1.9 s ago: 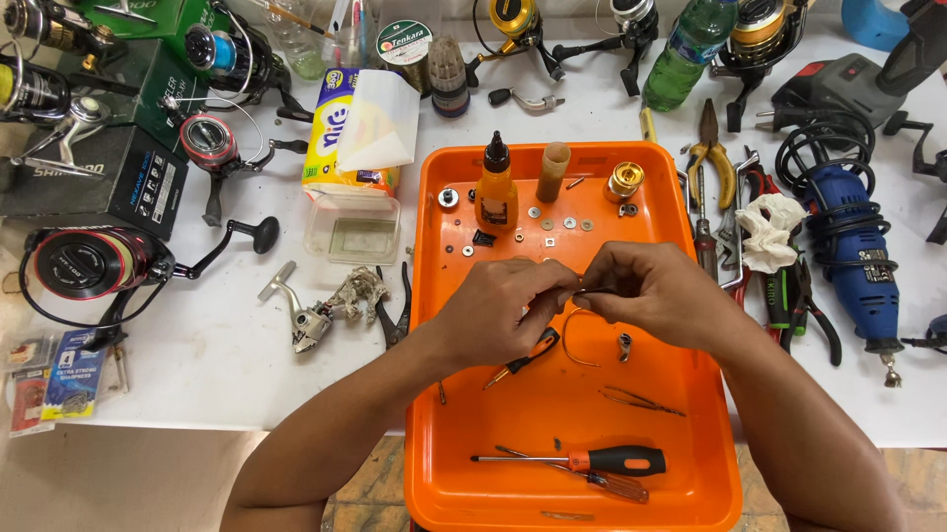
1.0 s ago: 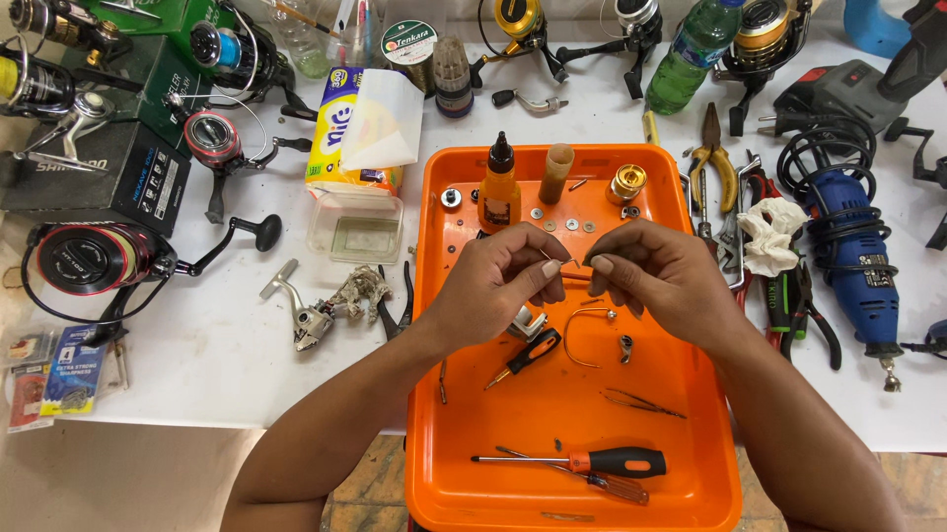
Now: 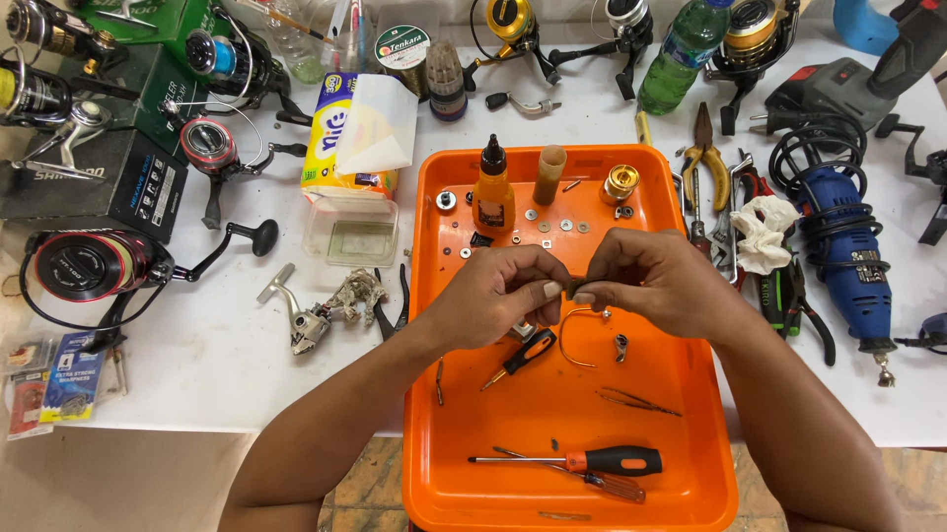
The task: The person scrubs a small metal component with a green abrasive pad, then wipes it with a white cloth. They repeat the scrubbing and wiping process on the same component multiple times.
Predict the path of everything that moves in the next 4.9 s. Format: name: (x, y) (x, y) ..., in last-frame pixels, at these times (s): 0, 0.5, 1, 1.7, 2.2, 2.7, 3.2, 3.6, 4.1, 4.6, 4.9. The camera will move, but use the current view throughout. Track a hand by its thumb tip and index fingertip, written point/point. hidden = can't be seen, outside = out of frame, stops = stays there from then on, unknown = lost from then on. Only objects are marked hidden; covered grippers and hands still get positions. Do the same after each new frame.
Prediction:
small bent metal wire: hidden hidden (557, 263) (565, 265) (566, 273) (567, 271) (577, 288) (560, 273) (565, 275) (562, 269) (561, 265)
green abrasive pad: (574, 287) (572, 293) (610, 238) (581, 258) (587, 264) (591, 272) (591, 281) (577, 370) (568, 389) stops
crumpled white cloth: (762, 235) (762, 235) (762, 235) (762, 235) (762, 235) (762, 235) (762, 235) (762, 235) (756, 225) (567, 257) (567, 281)
left hand: (557, 288)/(572, 286) (557, 288)/(572, 289) (549, 267)/(564, 259) (551, 266)/(567, 261) (548, 262)/(562, 264) (551, 266)/(566, 263) (557, 284)/(574, 285) (546, 268)/(564, 254) (548, 273)/(559, 256) (550, 279)/(560, 230) (526, 268)/(526, 218)
right hand: (578, 295)/(582, 284) (571, 298)/(575, 288) (618, 236)/(613, 246) (579, 264)/(585, 257) (576, 276)/(579, 279) (578, 281)/(580, 303) (590, 291)/(585, 313) (586, 382)/(581, 371) (778, 249)/(781, 240) (578, 282)/(609, 291) (570, 299)/(566, 302)

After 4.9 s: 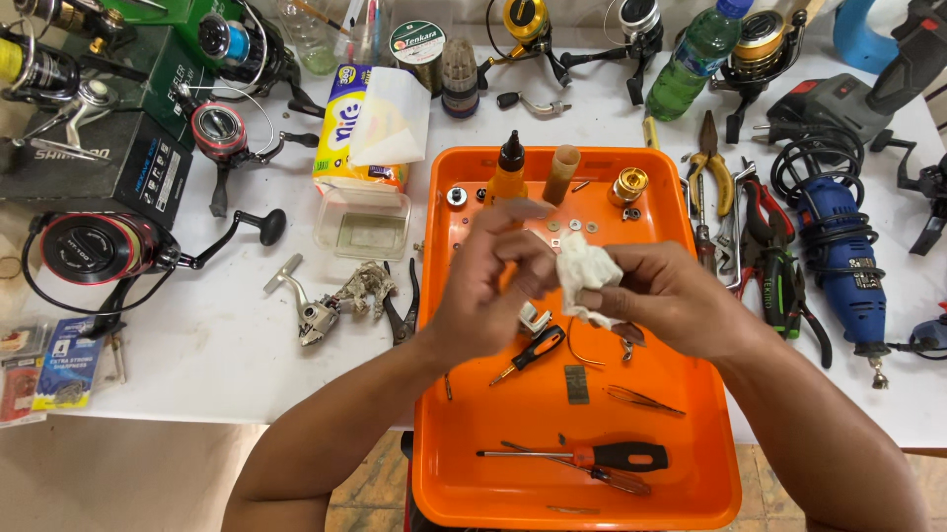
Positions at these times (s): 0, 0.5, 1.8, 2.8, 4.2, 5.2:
crumpled white cloth: (587, 276) (771, 233) (745, 259) (550, 254) hidden (617, 257)
left hand: (548, 263)/(549, 214) (564, 258)/(571, 256) (579, 270)/(578, 255) (547, 246)/(559, 252) (572, 268)/(578, 264) (545, 318)/(539, 298)
right hand: (585, 295)/(580, 299) (770, 245)/(805, 260) (753, 228)/(753, 227) (584, 272)/(572, 266) (597, 272)/(594, 269) (608, 282)/(604, 279)

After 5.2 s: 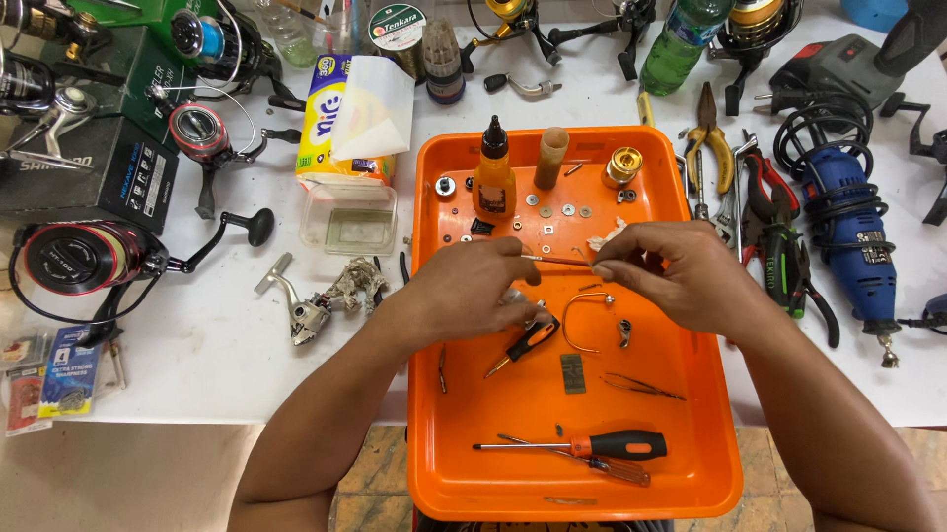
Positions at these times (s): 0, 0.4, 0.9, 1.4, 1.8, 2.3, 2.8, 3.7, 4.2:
small bent metal wire: (580, 262) (568, 262) (556, 253) (556, 250) (525, 216) (519, 215) (546, 223) (543, 216) (525, 207)
thin red-handled brush: (562, 262) hidden hidden hidden (558, 261) (566, 238) (575, 247) (570, 249) (583, 242)
left hand: (535, 306)/(531, 285) (553, 262)/(560, 253) (541, 243)/(546, 236) (545, 246)/(549, 245) (515, 217)/(515, 217) (502, 210)/(503, 211) (538, 232)/(537, 227) (537, 228)/(537, 227) (518, 214)/(518, 216)
right hand: (600, 266)/(595, 264) (589, 273)/(584, 271) (577, 265)/(571, 261) (575, 247)/(571, 244) (578, 269)/(581, 254) (578, 249)/(572, 247) (569, 260)/(569, 251) (569, 259)/(573, 253) (588, 260)/(589, 253)

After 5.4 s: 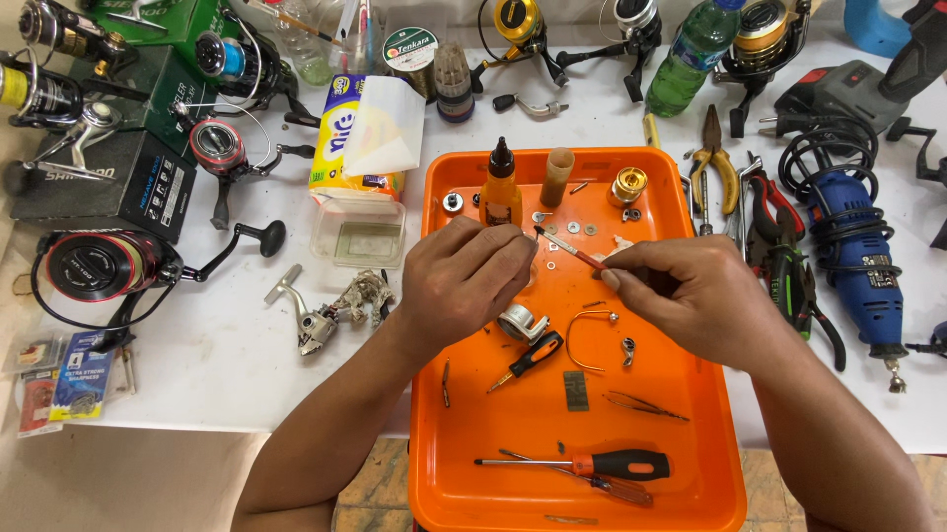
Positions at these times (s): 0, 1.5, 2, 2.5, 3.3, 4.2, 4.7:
small bent metal wire: (536, 239) (527, 228) (528, 243) (541, 260) (533, 264) (558, 267) (551, 269)
thin red-handled brush: (586, 259) (584, 262) (584, 257) (583, 250) (592, 254) (605, 251) (610, 259)
left hand: (528, 243)/(524, 250) (508, 224)/(512, 224) (508, 229)/(514, 231) (517, 241)/(526, 244) (525, 252)/(524, 263) (535, 255)/(540, 262) (536, 260)/(537, 264)
right hand: (610, 276)/(602, 268) (607, 275)/(594, 272) (604, 263)/(590, 255) (608, 251)/(599, 242) (623, 252)/(613, 238) (634, 255)/(634, 245) (636, 258)/(643, 250)

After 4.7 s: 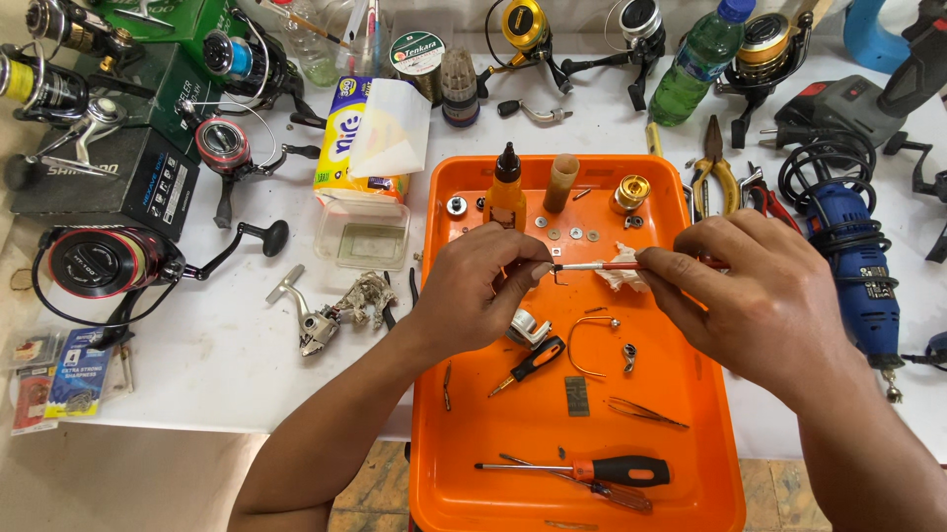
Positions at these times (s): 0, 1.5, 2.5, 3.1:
small bent metal wire: (556, 275) hidden (525, 303) (526, 301)
thin red-handled brush: (616, 266) (648, 249) (642, 211) (639, 236)
silver reel rotor: (527, 328) (533, 331) (569, 291) (570, 291)
left hand: (542, 266)/(543, 270) (523, 317)/(531, 327) (529, 287)/(533, 293) (528, 283)/(532, 291)
right hand: (641, 266)/(648, 258) (637, 253)/(637, 244) (604, 261)/(572, 240) (592, 305)/(571, 277)

